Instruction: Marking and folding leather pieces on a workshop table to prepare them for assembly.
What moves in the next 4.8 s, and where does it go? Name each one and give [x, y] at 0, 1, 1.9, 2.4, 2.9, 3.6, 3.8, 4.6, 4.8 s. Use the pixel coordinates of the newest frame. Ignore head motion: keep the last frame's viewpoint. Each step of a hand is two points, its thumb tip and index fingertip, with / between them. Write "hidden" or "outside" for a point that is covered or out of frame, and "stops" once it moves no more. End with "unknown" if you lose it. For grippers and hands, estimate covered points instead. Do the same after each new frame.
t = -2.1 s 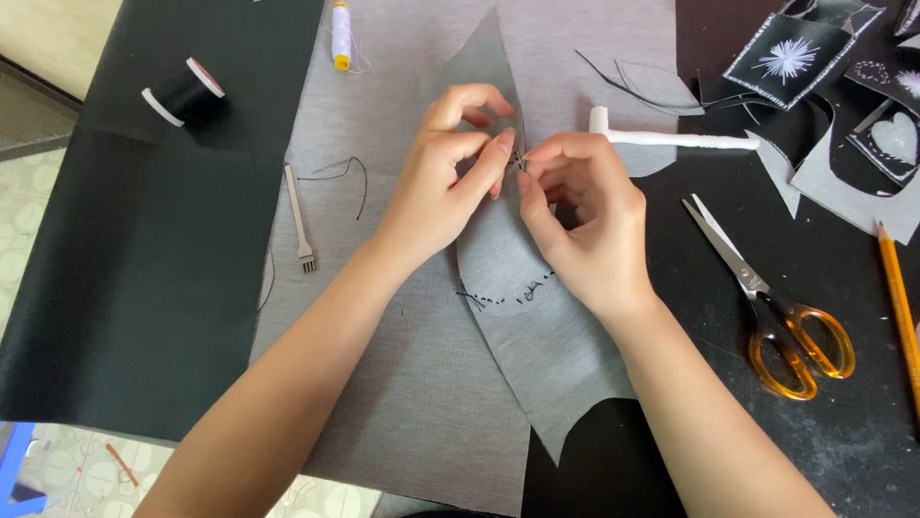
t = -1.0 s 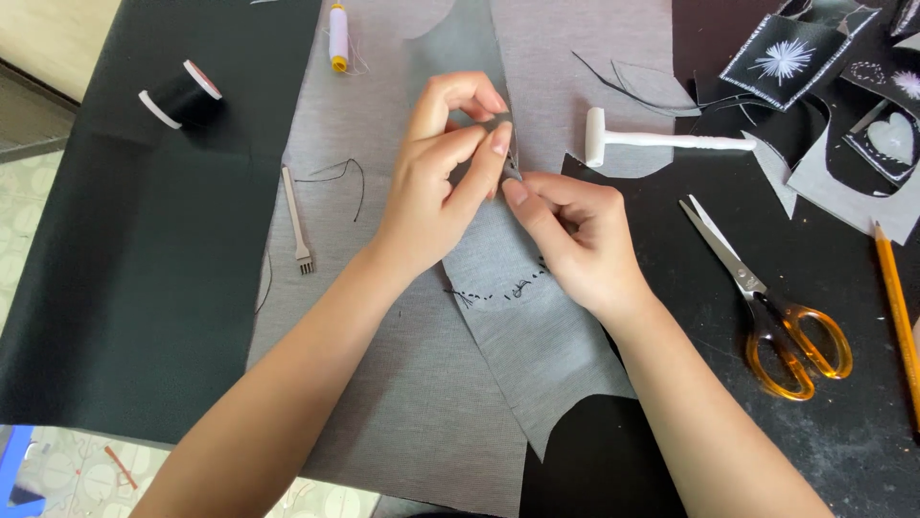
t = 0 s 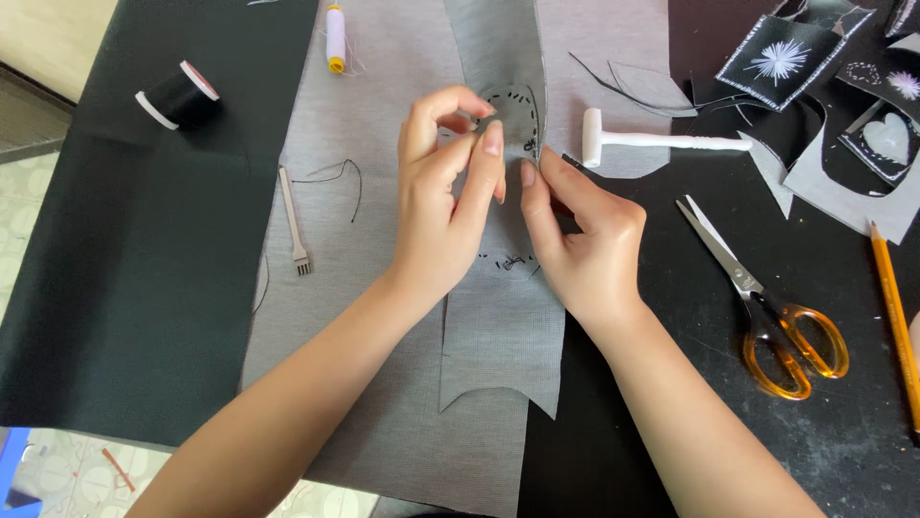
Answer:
left hand: [491, 137]/[497, 198] [485, 126]/[484, 126] [496, 132]/[492, 133] [527, 155]/[518, 117] [509, 140]/[500, 141] [532, 156]/[518, 122] [518, 143]/[510, 140] [518, 143]/[511, 148] [511, 135]/[508, 130]
right hand: [532, 173]/[530, 194] [526, 173]/[532, 204] [526, 171]/[547, 213] [532, 165]/[545, 206] [524, 170]/[503, 166] [527, 168]/[510, 166] [528, 170]/[516, 178] [537, 161]/[524, 172] [544, 154]/[529, 165]

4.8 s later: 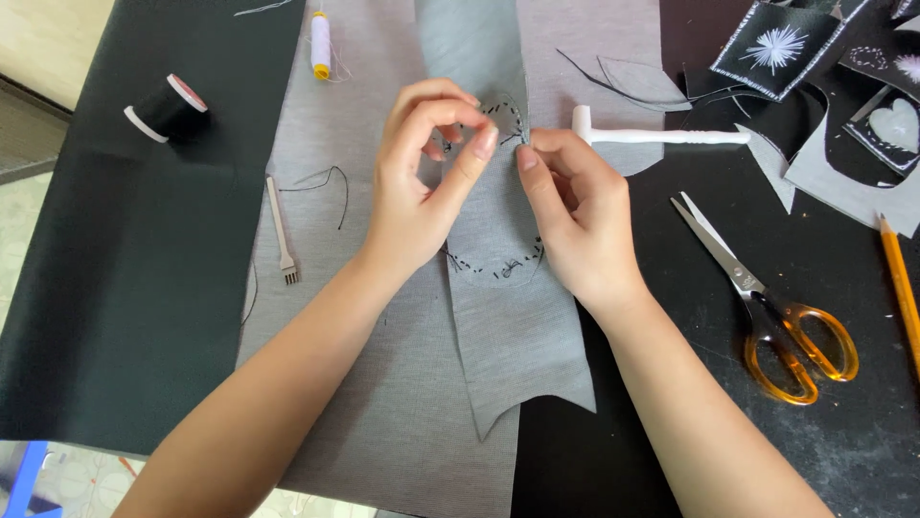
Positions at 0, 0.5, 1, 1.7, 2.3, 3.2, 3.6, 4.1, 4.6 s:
stitched gray leather piece: [494, 206] [497, 206] [487, 215] [485, 227] [488, 212] [494, 215] stops
left hand: [488, 135]/[485, 130] [508, 155]/[504, 114] [499, 146]/[487, 143] [487, 132]/[472, 162] [475, 120]/[468, 135] [489, 136]/[494, 133] [509, 150]/[500, 142] [488, 130]/[482, 129] [512, 150]/[494, 129]
right hand: [525, 154]/[511, 165] [523, 152]/[505, 154] [507, 166]/[489, 167] [508, 168]/[488, 169] [523, 159]/[501, 165] stops

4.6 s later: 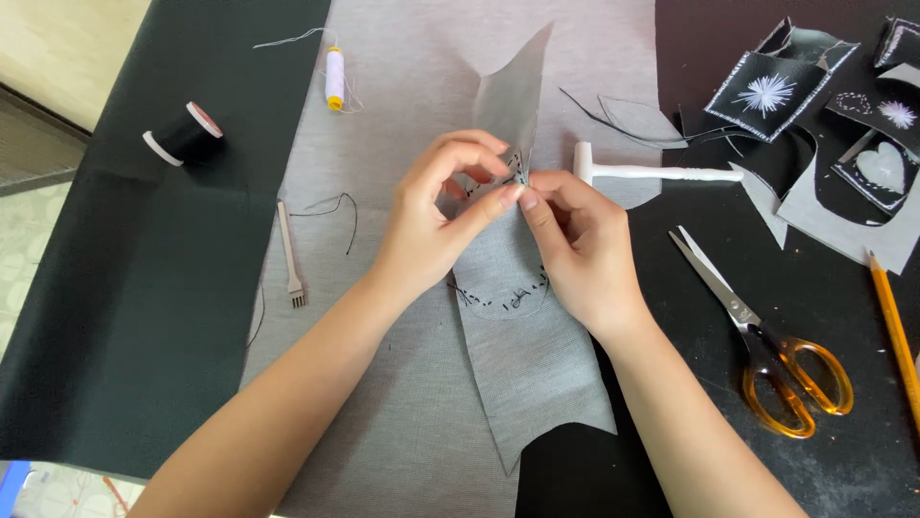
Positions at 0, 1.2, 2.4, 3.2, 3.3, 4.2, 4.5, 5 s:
stitched gray leather piece: [502, 249] [495, 247] [497, 249] [503, 203] [510, 201] [505, 219] [501, 216] [504, 207]
left hand: [520, 186]/[503, 166] [505, 170]/[489, 168] [509, 179]/[505, 162] [429, 126]/[407, 96] [463, 134]/[435, 97] [485, 162]/[476, 148] [481, 160]/[473, 144] [489, 151]/[480, 124]
right hand: [528, 190]/[508, 194] [522, 194]/[507, 198] [522, 192]/[505, 197] [551, 183]/[554, 138] [563, 180]/[562, 147] [552, 179]/[556, 143] [556, 187]/[554, 142] [565, 186]/[560, 133]

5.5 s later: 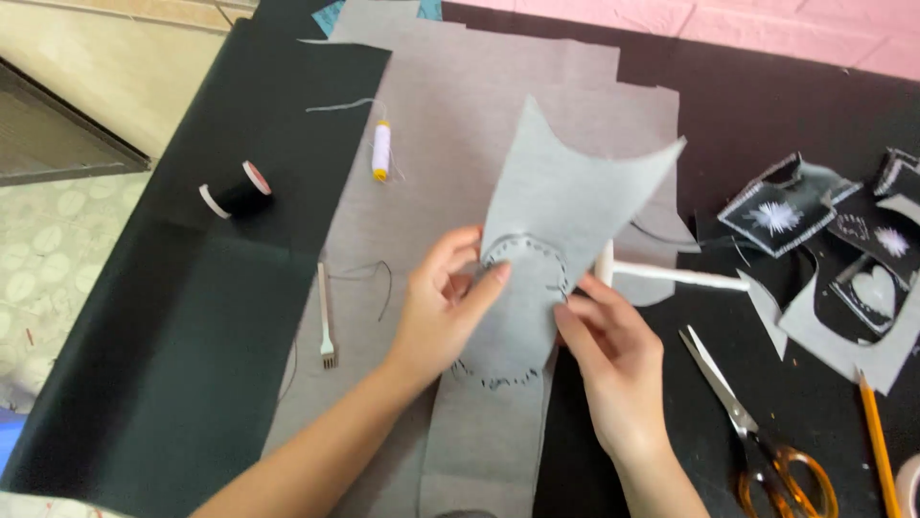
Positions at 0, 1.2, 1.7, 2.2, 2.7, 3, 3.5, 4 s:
stitched gray leather piece: [510, 314] [553, 467] outside [597, 517] [595, 513] [594, 516] [588, 515] [584, 506]
needle with black thread: [375, 270] [375, 270] [355, 246] [343, 260] [343, 260] [353, 266] [346, 259] [293, 255]
left hand: [505, 268]/[500, 237] [352, 287]/[345, 260] [334, 241]/[346, 250] [311, 223]/[312, 210] [320, 253]/[344, 219] [350, 261]/[349, 245] [341, 235]/[342, 236] [293, 217]/[301, 218]
right hand: [563, 315]/[573, 276] [638, 455]/[627, 454] [692, 501]/outside [681, 491]/outside [680, 486]/outside [676, 490]/[665, 508] [673, 486]/outside [668, 480]/outside

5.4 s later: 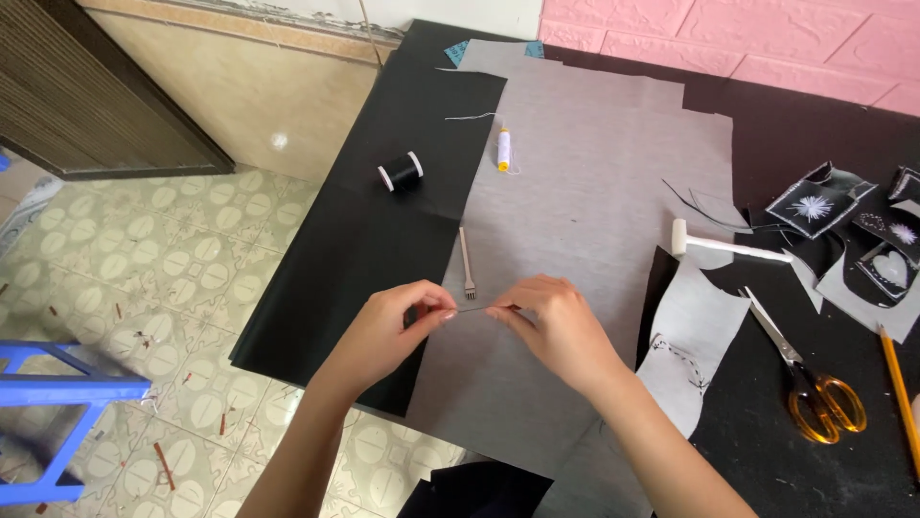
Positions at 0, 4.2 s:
left hand: [450, 316]/[456, 311] [521, 219]/[479, 189]
right hand: [494, 312]/[490, 319] [884, 487]/[833, 445]

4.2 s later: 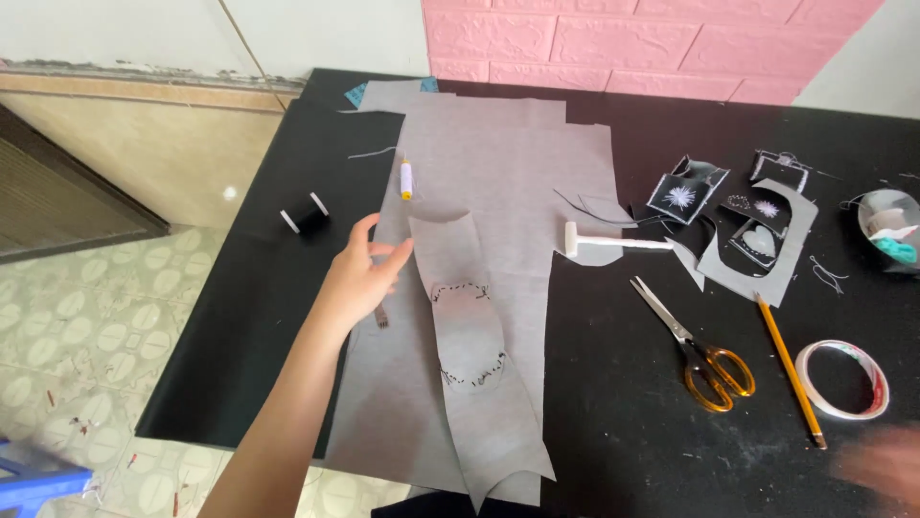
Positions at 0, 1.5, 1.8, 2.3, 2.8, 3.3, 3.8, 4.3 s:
stitched gray leather piece: [470, 337] [481, 362] [495, 352] [491, 354] [501, 352] stops
left hand: [411, 244]/[376, 221] [396, 300]/[402, 270] [382, 325]/[402, 346] [414, 357]/[428, 312] [424, 357]/[441, 314] [434, 362]/[433, 310] [440, 365]/[445, 317] [445, 362]/[444, 320]
right hand: [771, 439]/[729, 408] [596, 420]/[646, 323] [585, 341]/[589, 303] [565, 358]/[576, 308] [576, 353]/[561, 324] [560, 359]/[557, 327] [557, 365]/[558, 337] [554, 362]/[570, 341]

